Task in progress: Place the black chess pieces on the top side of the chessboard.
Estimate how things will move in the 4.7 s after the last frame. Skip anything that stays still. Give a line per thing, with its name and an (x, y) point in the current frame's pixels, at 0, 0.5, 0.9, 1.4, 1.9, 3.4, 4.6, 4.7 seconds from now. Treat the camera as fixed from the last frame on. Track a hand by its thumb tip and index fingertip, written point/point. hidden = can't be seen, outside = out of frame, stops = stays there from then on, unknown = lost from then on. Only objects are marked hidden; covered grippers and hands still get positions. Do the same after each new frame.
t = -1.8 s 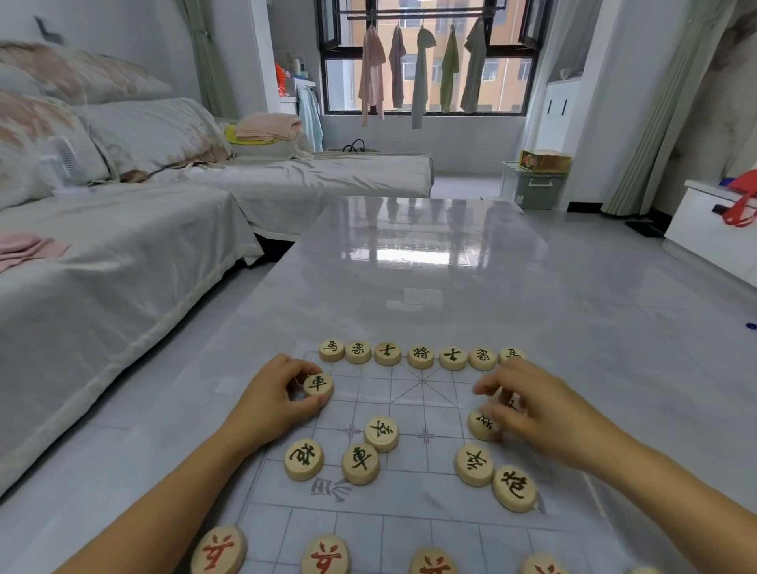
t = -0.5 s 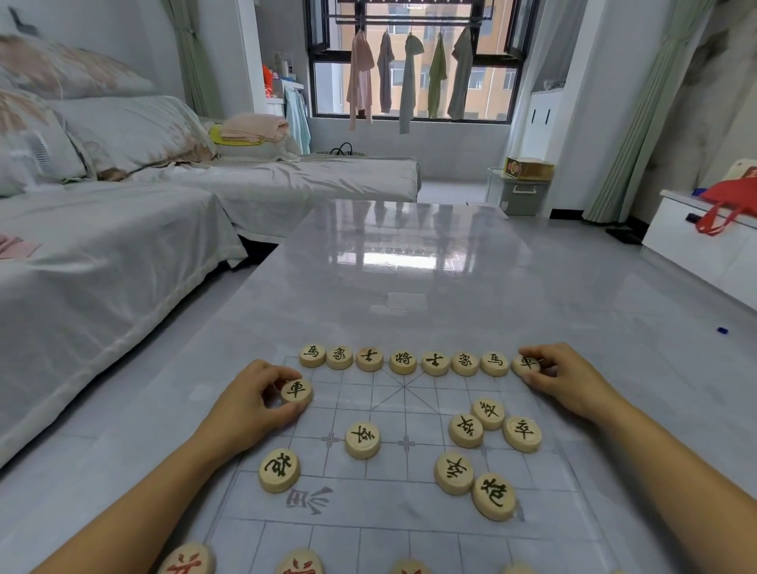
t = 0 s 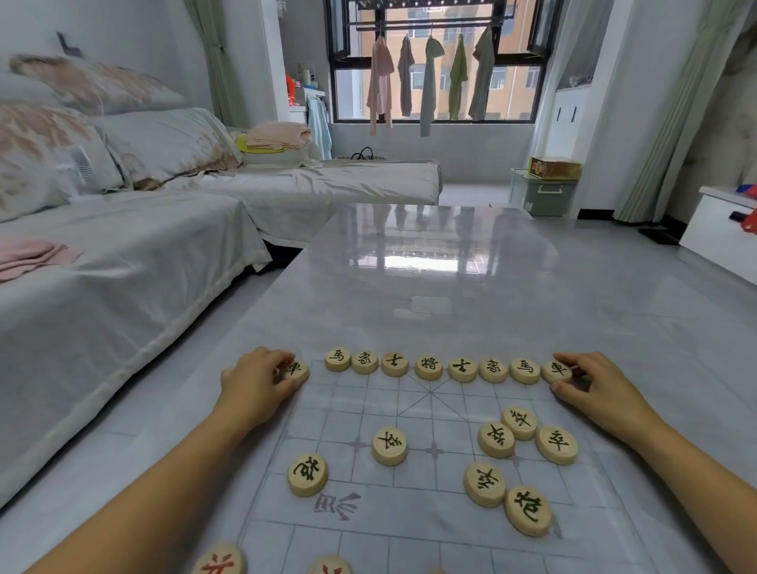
wooden chess piece, black chariot (車): (295, 370) (307, 354) stops
wooden chess piece, black cannon (炮): (307, 473) (307, 473) (307, 473) (307, 473) (307, 473) (307, 473) (326, 411) (323, 405)
wooden chess piece, black cannon (炮): (528, 510) (528, 510) (528, 510) (528, 510) (528, 510) (544, 423) stops
left hand: (302, 369)/(293, 350) (314, 355)/(305, 340) (316, 354)/(307, 337) (312, 360)/(290, 334) (311, 410)/(319, 405) (309, 412)/(316, 413) (334, 422)/(333, 391) (336, 416)/(327, 391)
right hand: (551, 384)/(552, 353) (551, 382)/(551, 355) (549, 382)/(550, 357) (560, 370)/(559, 349) (553, 375)/(542, 371) (544, 442)/(530, 395) (561, 446)/(535, 390) (560, 448)/(532, 407)

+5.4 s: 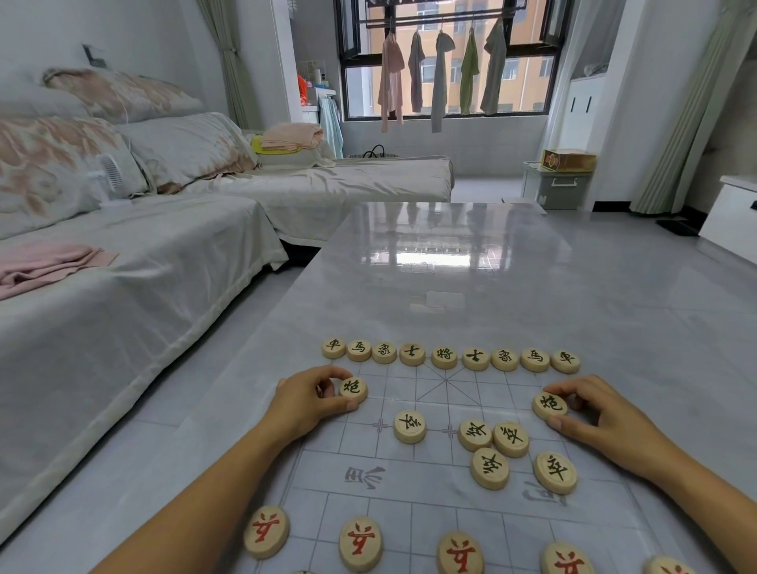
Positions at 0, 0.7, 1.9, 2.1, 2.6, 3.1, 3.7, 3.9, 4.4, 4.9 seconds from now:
wooden chess piece, black soldier (卒): (409, 426) (409, 426) (303, 414) stops
wooden chess piece, black soldier (卒): (475, 433) (475, 433) (475, 433) (472, 433) (410, 441) (384, 423) stops
wooden chess piece, black soldier (卒): (510, 438) (510, 438) (510, 438) (510, 438) (510, 438) (510, 438) (510, 438) (509, 437) (506, 433) (463, 428)
left hand: (359, 400)/(354, 377) (401, 413)/(400, 379) (314, 432)/(305, 401) (313, 430)/(307, 401) (314, 427)/(309, 397) (315, 430)/(307, 403) (316, 423)/(310, 397) (315, 430)/(305, 395) (314, 427)/(302, 397) (313, 423)/(303, 398)
right hand: (546, 426)/(543, 391) (542, 416)/(545, 388) (471, 411)/(471, 388) (456, 425)/(469, 406) (407, 458)/(395, 423) (370, 431)/(385, 402) (364, 430)/(376, 399) (391, 397)/(399, 371) (505, 441)/(486, 407) (446, 432)/(466, 412)

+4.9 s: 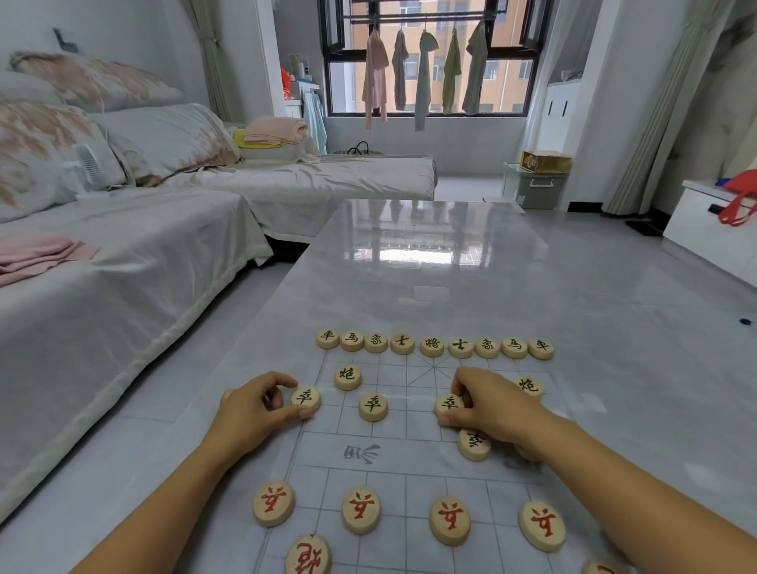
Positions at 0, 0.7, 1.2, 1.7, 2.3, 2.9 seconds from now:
wooden chess piece, black soldier (卒): (531, 444) (531, 444) (531, 444) (531, 444) (515, 421) (511, 412)
wooden chess piece, black soldier (卒): (474, 443) (473, 441) (567, 423) (583, 420) (578, 420) (575, 417)
left hand: (311, 407)/(300, 385) (309, 409)/(300, 385) (306, 405)/(300, 385) (478, 416)/(480, 390) (520, 426)/(508, 378) (521, 420)/(501, 388)
right hand: (434, 413)/(452, 395) (458, 458)/(469, 426) (548, 426)/(565, 411) (567, 422)/(589, 411) (570, 420)/(573, 388) (570, 420)/(565, 394)

